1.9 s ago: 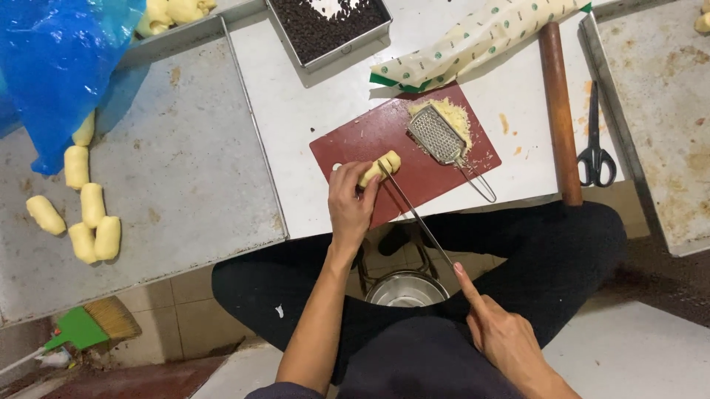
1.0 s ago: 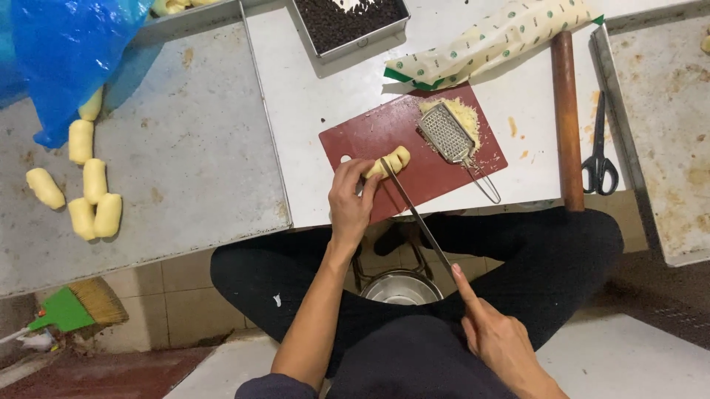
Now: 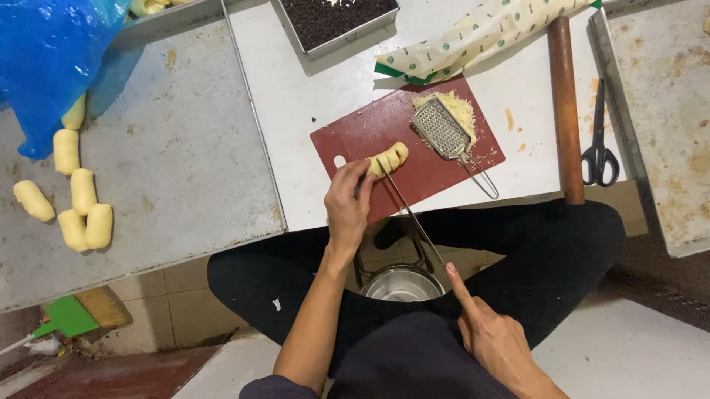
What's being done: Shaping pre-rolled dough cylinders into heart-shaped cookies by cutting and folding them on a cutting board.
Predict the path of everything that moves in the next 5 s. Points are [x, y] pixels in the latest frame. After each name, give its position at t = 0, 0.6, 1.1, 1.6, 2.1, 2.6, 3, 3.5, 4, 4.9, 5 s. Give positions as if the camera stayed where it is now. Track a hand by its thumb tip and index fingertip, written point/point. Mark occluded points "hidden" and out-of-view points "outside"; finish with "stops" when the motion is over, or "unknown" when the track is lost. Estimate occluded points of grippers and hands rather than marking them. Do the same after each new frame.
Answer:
long knife with black handle: [429, 241] [455, 258] [540, 169] [526, 159] stops
yellow dough roll with pink filling: [386, 162] [390, 166] [387, 166] [382, 162] [384, 162] [398, 174] [397, 190] [405, 190] [403, 186] [419, 198] [418, 198]
left hand: [373, 176]/[369, 162] [373, 175]/[373, 155] [374, 167]/[368, 151] [372, 167]/[362, 154] [373, 171]/[365, 154] [383, 165]/[375, 141] [387, 179]/[386, 157] [397, 181]/[389, 159] [388, 178]/[378, 155] [402, 185]/[385, 171] [402, 183]/[389, 177]
right hand: [466, 317]/[452, 271] [504, 335]/[489, 278] [533, 235]/[581, 196] [516, 196]/[560, 162] [397, 173]/[380, 151] [406, 202]/[406, 161] [423, 194]/[410, 164] [424, 190]/[415, 171] [435, 176]/[427, 157] [448, 183]/[432, 164] [448, 184]/[432, 165]

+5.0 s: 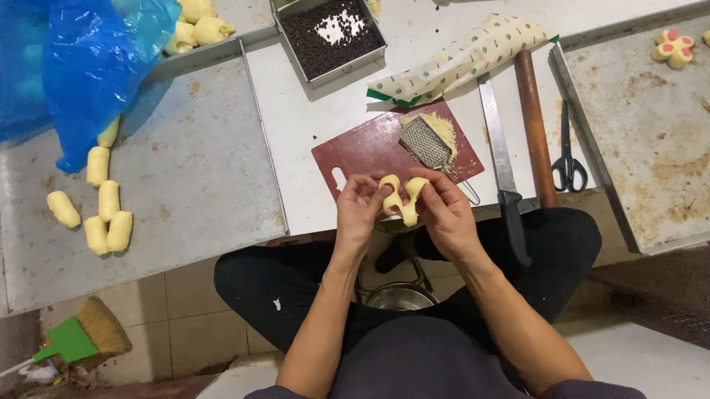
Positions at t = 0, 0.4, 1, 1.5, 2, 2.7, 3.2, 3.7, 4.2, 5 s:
yellow dough roll with pink filling: [403, 199] [404, 194] [395, 205] [385, 198] [388, 201] [385, 194] [387, 198] [405, 200] [452, 210] [629, 70]
left hand: [388, 186]/[378, 183] [395, 199]/[389, 169] [390, 221]/[394, 155] [377, 202]/[366, 152] [384, 204]/[379, 196] [383, 189]/[374, 181] [384, 186]/[382, 180] [406, 193]/[400, 177] [457, 207]/[449, 175] [388, 170]/[383, 153]
right hand: [427, 185]/[414, 170] [429, 185]/[420, 167] [398, 196]/[393, 178] [395, 188]/[392, 170] [391, 196]/[389, 173] [403, 195]/[412, 166] [400, 198]/[401, 179] [417, 194]/[416, 190] [460, 206]/[460, 202] [635, 61]/[641, 67]

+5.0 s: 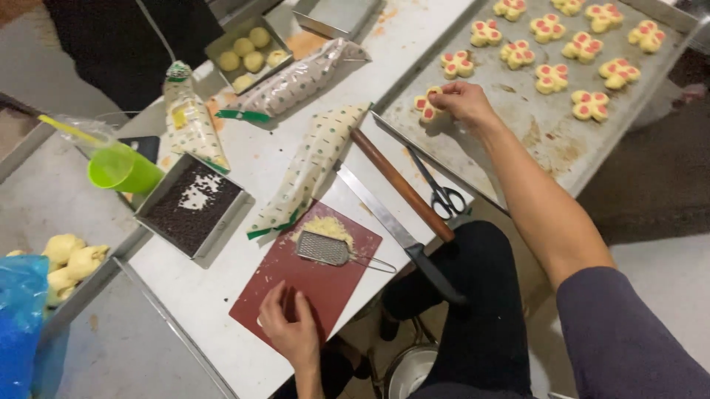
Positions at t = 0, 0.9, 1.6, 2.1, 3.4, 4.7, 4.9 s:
right hand: [428, 97]/[437, 98] [429, 93]/[432, 97] [441, 136]/[448, 98] [448, 139]/[446, 120] [447, 145]/[448, 117] [487, 106]/[509, 82] [477, 97]/[501, 72]

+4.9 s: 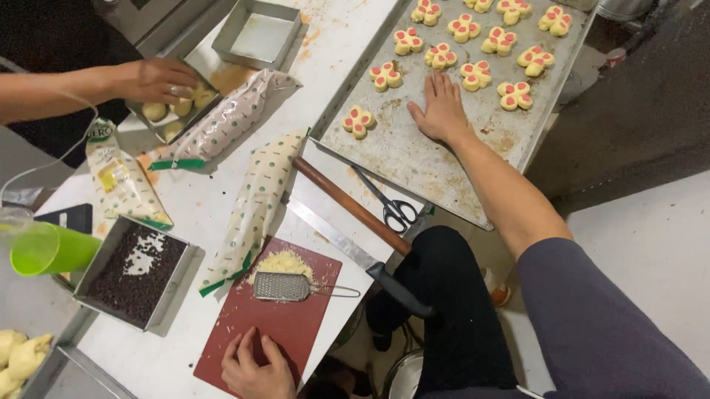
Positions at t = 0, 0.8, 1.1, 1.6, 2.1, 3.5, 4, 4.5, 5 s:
yellow dough roll with pink filling: outside outside outside outside outside outside [257, 344] [257, 348] [262, 345]
left hand: [261, 335]/[252, 330] [262, 336]/[252, 330] [268, 335]/[259, 327] [266, 342]/[258, 332] [264, 339]/[253, 331] outside [274, 342]/[254, 330] [281, 343]/[243, 337] [284, 342]/[248, 334]
right hand: [410, 102]/[428, 75] [435, 175]/[435, 176] [424, 159]/[418, 142] [367, 114]/[362, 91] [379, 115]/[370, 88] [365, 271]/[356, 263] [382, 277]/[378, 252] [378, 251]/[378, 234] [403, 305]/[401, 263]

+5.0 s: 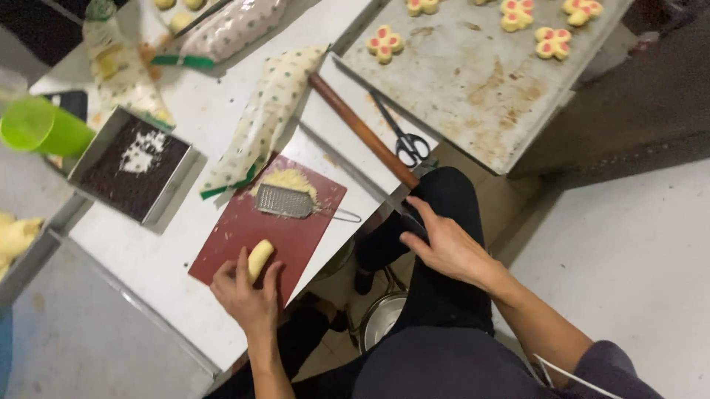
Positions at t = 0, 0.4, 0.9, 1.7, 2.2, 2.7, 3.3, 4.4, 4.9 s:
long knife with black handle: [375, 188] [325, 203] [319, 238] [341, 264] [336, 271] [336, 271] [354, 274] [353, 282] [337, 290]
yellow dough roll with pink filling: [259, 260] [252, 262] [240, 265] [228, 274] [226, 276] [224, 277] [226, 278] [227, 279] [221, 283]
left hand: [279, 262]/[246, 249] [253, 260]/[243, 256] [261, 256]/[243, 249] [269, 262]/[229, 254] [248, 268]/[239, 265] [248, 268]/[237, 265] [250, 267]/[240, 267] [248, 276]/[239, 275] [243, 286]/[234, 282]
right hand: [404, 237]/[406, 199] [382, 257]/[373, 235] [368, 285]/[359, 287] [398, 295]/[367, 268] [399, 299]/[361, 278] [399, 302]/[361, 278] [426, 308]/[381, 284] [420, 318]/[376, 290] [402, 324]/[360, 301]

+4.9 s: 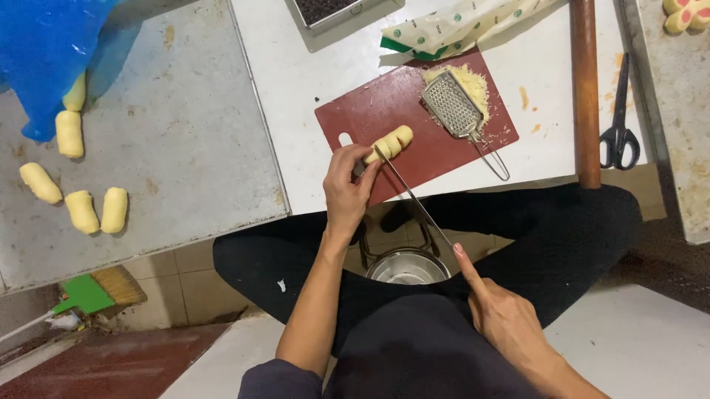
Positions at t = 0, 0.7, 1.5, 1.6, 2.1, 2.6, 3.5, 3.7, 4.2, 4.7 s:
long knife with black handle: [435, 224] [477, 231] [545, 148] [544, 147] [542, 140] stops
yellow dough roll with pink filling: [388, 145] [389, 148] [391, 147] [389, 147] [384, 146] [399, 170] [406, 156] [405, 157] [399, 157] [395, 155]
left hand: [377, 160]/[371, 151] [362, 160]/[371, 142] [372, 156]/[362, 130] [374, 159]/[363, 137] [376, 148]/[368, 133] [380, 170]/[382, 130] [404, 174]/[402, 122] [398, 158]/[397, 125] [407, 159]/[403, 134] [392, 154]/[383, 136]
right hand: [477, 295]/[459, 250] [523, 312]/[513, 249] [537, 173]/[589, 138] [534, 165]/[572, 129] [399, 148]/[375, 121] [423, 184]/[401, 156] [414, 170]/[407, 154] [417, 169]/[405, 145] [411, 153]/[404, 117] [409, 151]/[401, 133]

